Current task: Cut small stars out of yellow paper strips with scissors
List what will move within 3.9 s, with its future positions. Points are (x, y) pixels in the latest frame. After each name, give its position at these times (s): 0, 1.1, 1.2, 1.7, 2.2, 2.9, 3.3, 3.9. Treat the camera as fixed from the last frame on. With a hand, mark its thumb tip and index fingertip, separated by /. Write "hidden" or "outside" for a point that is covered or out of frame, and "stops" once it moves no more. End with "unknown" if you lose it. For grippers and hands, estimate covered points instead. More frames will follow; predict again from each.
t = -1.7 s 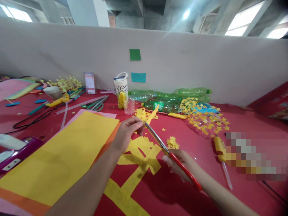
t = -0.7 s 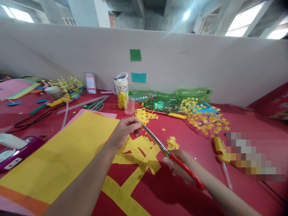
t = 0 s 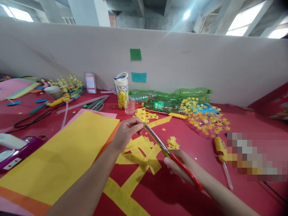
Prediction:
red and yellow handled scissors: (168, 153) (167, 154) (167, 154) (192, 133) (201, 128) (200, 130) (196, 129) (191, 135)
short yellow paper strip: (158, 122) (163, 127) (163, 130) (162, 142) (179, 130) (180, 131) (177, 130) (170, 145)
long yellow paper strip: (124, 200) (124, 200) (124, 200) (124, 200) (124, 200) (131, 209) (136, 163) (139, 165)
pile of yellow paper strips: (140, 157) (140, 157) (140, 157) (140, 157) (140, 157) (145, 160) (142, 148) (140, 152)
left hand: (143, 125)/(144, 129) (144, 125)/(146, 131) (144, 125)/(146, 131) (150, 132)/(151, 135) (164, 138)/(162, 143) (162, 185)/(168, 155) (144, 151)/(146, 137) (169, 137)/(167, 142)
right hand: (162, 158)/(171, 167) (158, 160)/(169, 168) (158, 160)/(170, 167) (175, 140)/(179, 140) (185, 134)/(188, 136) (186, 135)/(189, 137) (184, 136)/(186, 138) (179, 138)/(182, 144)

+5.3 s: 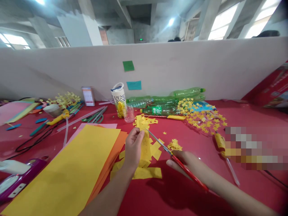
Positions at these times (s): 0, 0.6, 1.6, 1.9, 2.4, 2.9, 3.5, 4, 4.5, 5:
short yellow paper strip: (145, 147) (148, 145) (150, 145) (150, 145) (151, 145) (152, 145) (152, 146) (154, 145) (159, 140) (160, 140)
left hand: (143, 132)/(143, 136) (147, 133)/(146, 138) (147, 132)/(147, 136) (147, 133)/(147, 135) (147, 133)/(148, 135) (147, 133)/(148, 135) (147, 133)/(147, 136) (144, 132)/(143, 140) (145, 133)/(145, 142) (148, 135)/(150, 143)
right hand: (168, 164)/(179, 169) (170, 165)/(179, 170) (169, 164)/(177, 171) (166, 165)/(177, 171) (165, 164)/(176, 171) (165, 164)/(176, 170) (166, 164)/(177, 170) (166, 163)/(177, 170) (166, 162)/(176, 170) (167, 162)/(174, 173)

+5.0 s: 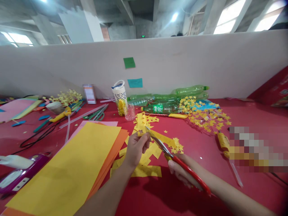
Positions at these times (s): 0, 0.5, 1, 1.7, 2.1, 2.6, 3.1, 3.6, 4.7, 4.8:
short yellow paper strip: (161, 138) (161, 138) (162, 140) (149, 144) (142, 146) (141, 142) (140, 140) stops

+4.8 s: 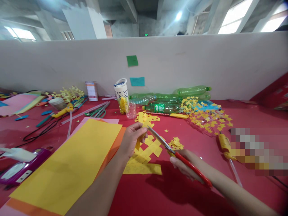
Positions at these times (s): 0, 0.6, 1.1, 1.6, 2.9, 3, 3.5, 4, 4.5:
short yellow paper strip: (140, 139) (140, 139) (140, 139) (139, 139) (146, 140) (151, 142) (154, 143) stops
left hand: (146, 128)/(147, 131) (147, 129)/(146, 132) (147, 128)/(147, 131) (146, 129)/(146, 132) (147, 128)/(146, 133) (148, 129)/(147, 135) stops

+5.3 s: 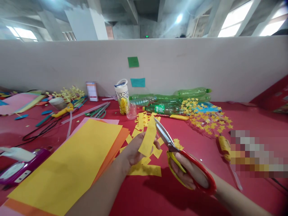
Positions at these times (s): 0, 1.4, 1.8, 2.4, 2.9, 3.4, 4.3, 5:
red and yellow handled scissors: (175, 150) (174, 152) (174, 152) (180, 141) (191, 137) (177, 148) (171, 154) (174, 154)
short yellow paper strip: (149, 137) hidden hidden hidden (172, 141) (162, 147) (130, 127) (133, 127)
left hand: (154, 137)/(158, 138) (136, 141)/(132, 139) (132, 142)/(131, 142) (164, 152)/(169, 151) (168, 152)/(168, 154) (167, 148)/(162, 161) (140, 126)/(144, 130) (145, 129)/(149, 134)
right hand: (174, 153)/(177, 172) (167, 155)/(174, 165) (166, 155)/(174, 164) (179, 141)/(177, 157) (177, 145)/(188, 160) (174, 156)/(177, 158) (169, 164)/(178, 170) (171, 158)/(176, 169)

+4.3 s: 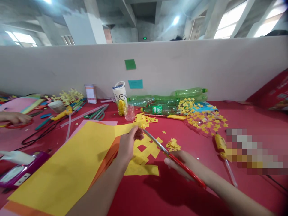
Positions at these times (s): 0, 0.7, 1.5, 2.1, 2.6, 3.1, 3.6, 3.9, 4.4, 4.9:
short yellow paper strip: (127, 128) (130, 128) (130, 127) (129, 127) (129, 135) (131, 137) (130, 135) (129, 122) (134, 118) (143, 115)
left hand: (137, 127)/(141, 130) (141, 130)/(145, 134) (141, 130)/(145, 135) (141, 130)/(145, 135) (142, 131)/(147, 134) (143, 131)/(148, 135) (142, 131)/(146, 133) (140, 128)/(142, 131) (142, 128)/(143, 132) (142, 129)/(144, 133)
right hand: (166, 163)/(174, 169) (167, 157)/(172, 168) (166, 156)/(174, 168) (165, 156)/(175, 169) (166, 155)/(171, 169) (164, 156)/(170, 170) (162, 156)/(171, 170) (161, 158)/(171, 169) (163, 159)/(171, 170) (163, 156)/(171, 169)

